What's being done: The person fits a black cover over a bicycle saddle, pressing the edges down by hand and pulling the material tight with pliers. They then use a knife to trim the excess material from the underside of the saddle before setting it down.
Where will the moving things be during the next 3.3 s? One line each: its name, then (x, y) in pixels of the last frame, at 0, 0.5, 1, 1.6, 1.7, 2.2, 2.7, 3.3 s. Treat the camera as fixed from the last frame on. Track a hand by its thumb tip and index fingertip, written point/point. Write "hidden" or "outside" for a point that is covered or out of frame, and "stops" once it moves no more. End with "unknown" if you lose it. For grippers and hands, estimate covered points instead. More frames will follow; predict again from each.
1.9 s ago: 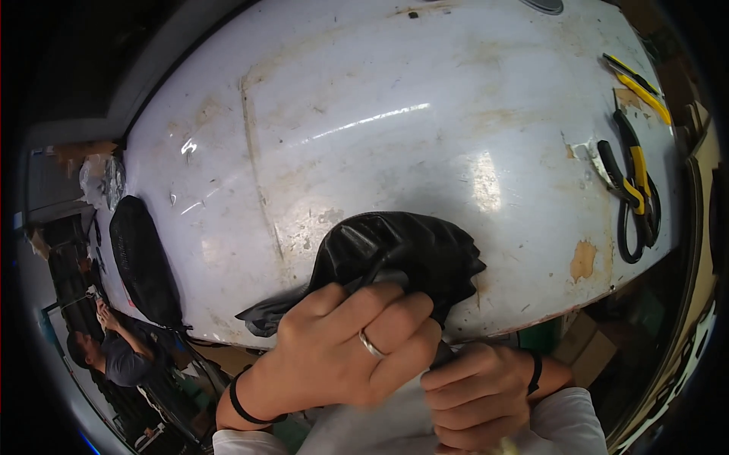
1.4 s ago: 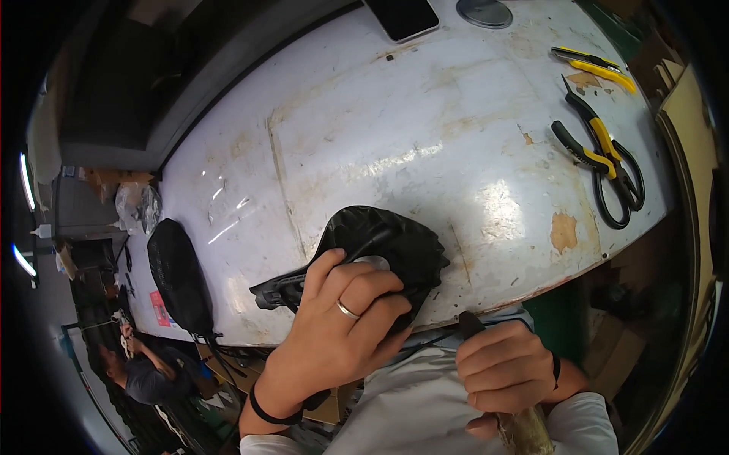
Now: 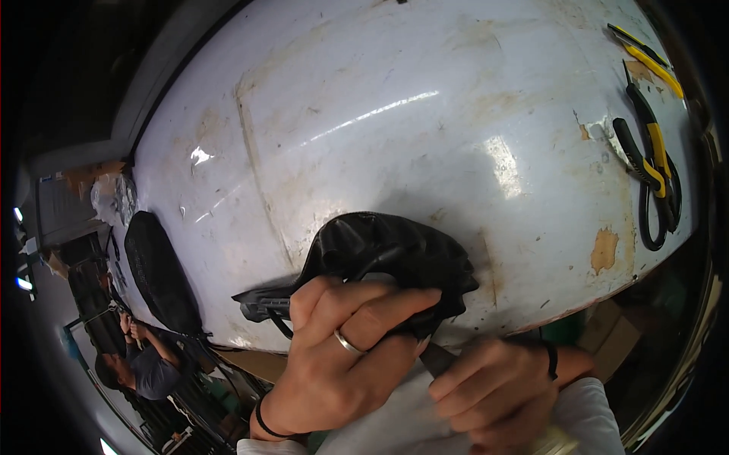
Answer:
black bicycle saddle: (355, 267) (359, 262) (355, 271) (358, 273) (359, 267) (370, 278) (371, 282) (377, 279)
trimming knife with tan wrapped handle: (444, 367) (443, 368) (450, 360) (450, 354) (454, 352) (485, 368) (451, 377) (464, 366)
left hand: (410, 348)/(398, 350) (405, 341)/(392, 349) (408, 344)/(397, 357) (404, 345)/(394, 358) (403, 344)/(390, 351) (420, 347)/(436, 339) (415, 353)/(429, 349) (418, 354)/(430, 351)
right hand: (468, 454)/(479, 428) outside/(470, 436) outside/(478, 426) outside/(478, 422) (485, 448)/(489, 421) (459, 448)/(478, 434) outside/(469, 440) outside/(486, 429)

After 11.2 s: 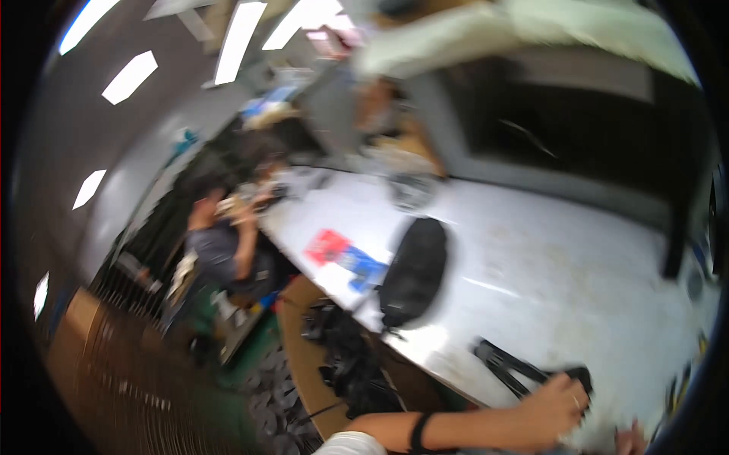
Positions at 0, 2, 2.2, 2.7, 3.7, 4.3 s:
black bicycle saddle: (529, 373) (547, 383) (552, 381) (551, 381) (545, 384) (558, 377)
trimming knife with tan wrapped handle: hidden (553, 445) (563, 452) (552, 450) (572, 436) (578, 447)
left hand: (557, 430)/(562, 422) (531, 433)/(555, 423) (529, 436)/(559, 422) (539, 425)/(553, 420) (548, 432)/(558, 427) (552, 429)/(567, 419)
right hand: (633, 438)/(622, 440) outside outside outside outside outside

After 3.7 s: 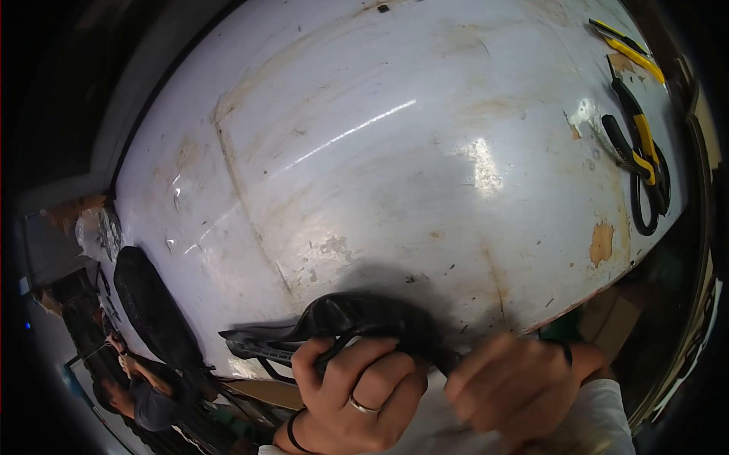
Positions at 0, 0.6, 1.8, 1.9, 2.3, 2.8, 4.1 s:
black bicycle saddle: (330, 328) (330, 316) (328, 332) (333, 329) (324, 329) (318, 313) (315, 322)
trimming knife with tan wrapped handle: (453, 366) (488, 360) (482, 366) (480, 366) (446, 373) (445, 370) (436, 365)
left hand: (414, 367)/(414, 369) (419, 352)/(421, 344) (415, 372)/(411, 361) (414, 358)/(410, 355) (409, 363)/(413, 361) (397, 374)/(403, 373) (413, 367)/(411, 367)
right hand: (484, 449)/(493, 429) (495, 437)/(504, 421) (511, 444)/(526, 416) (498, 443)/(517, 418) outside/(491, 430) outside/(499, 422) outside/(496, 440)

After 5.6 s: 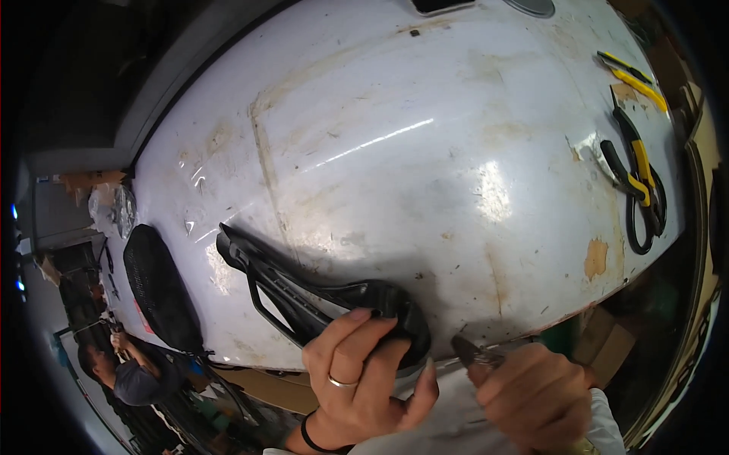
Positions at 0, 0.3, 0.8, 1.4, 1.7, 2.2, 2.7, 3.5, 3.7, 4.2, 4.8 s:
black bicycle saddle: (319, 304) (326, 303) (331, 303) (323, 300) (317, 300) (315, 299) (314, 296) (327, 300) (329, 295) (400, 274) (393, 285)
trimming knife with tan wrapped handle: (480, 361) (477, 381) (462, 365) (435, 355) (477, 360) (455, 386) (454, 356) (520, 369) (525, 410) (440, 387) (442, 394)
left hand: (426, 361)/(402, 348) (401, 351)/(393, 361) (420, 365)/(420, 373) (410, 354)/(412, 365) (420, 350)/(398, 351) (398, 342)/(393, 348) (413, 341)/(412, 342) (350, 357)/(256, 332) (359, 332)/(285, 276) (394, 296)/(364, 244) (386, 299)/(349, 241)
right hand: outside/(527, 433) outside/(514, 445) outside/(531, 443) outside/(491, 435) outside/(517, 429) outside outside/(538, 420) outside/(552, 432) (478, 445)/(485, 410) outside/(437, 436) outside/(461, 450)

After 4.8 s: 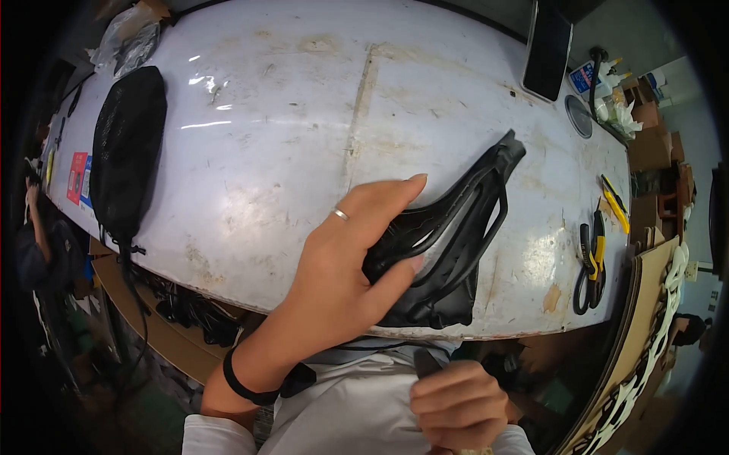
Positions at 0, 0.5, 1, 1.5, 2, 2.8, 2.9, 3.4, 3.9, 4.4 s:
black bicycle saddle: (444, 245) (443, 227) (435, 224) (447, 224) (445, 226) (442, 223) (443, 226) (446, 219) (445, 215) (451, 234)
trimming knife with tan wrapped handle: (431, 369) (442, 379) (508, 401) (434, 360) (432, 343) (447, 344) (447, 344) (452, 339) (464, 369) (445, 370)
left hand: (411, 262)/(421, 194) (433, 327)/(410, 321) (438, 334)/(418, 332) (421, 325)/(417, 319) (426, 324)/(416, 319) (425, 315)/(420, 313) (424, 318)/(419, 316) (435, 313)/(424, 309) (433, 328)/(427, 324) (437, 329)/(418, 315)
right hand: outside/(439, 431) (446, 340)/(447, 317) (463, 390)/(482, 371) (393, 429)/(422, 418) (388, 405)/(417, 403) (402, 415)/(431, 409) (398, 414)/(425, 407) (401, 415)/(435, 403) outside/(464, 434) outside/(437, 436)

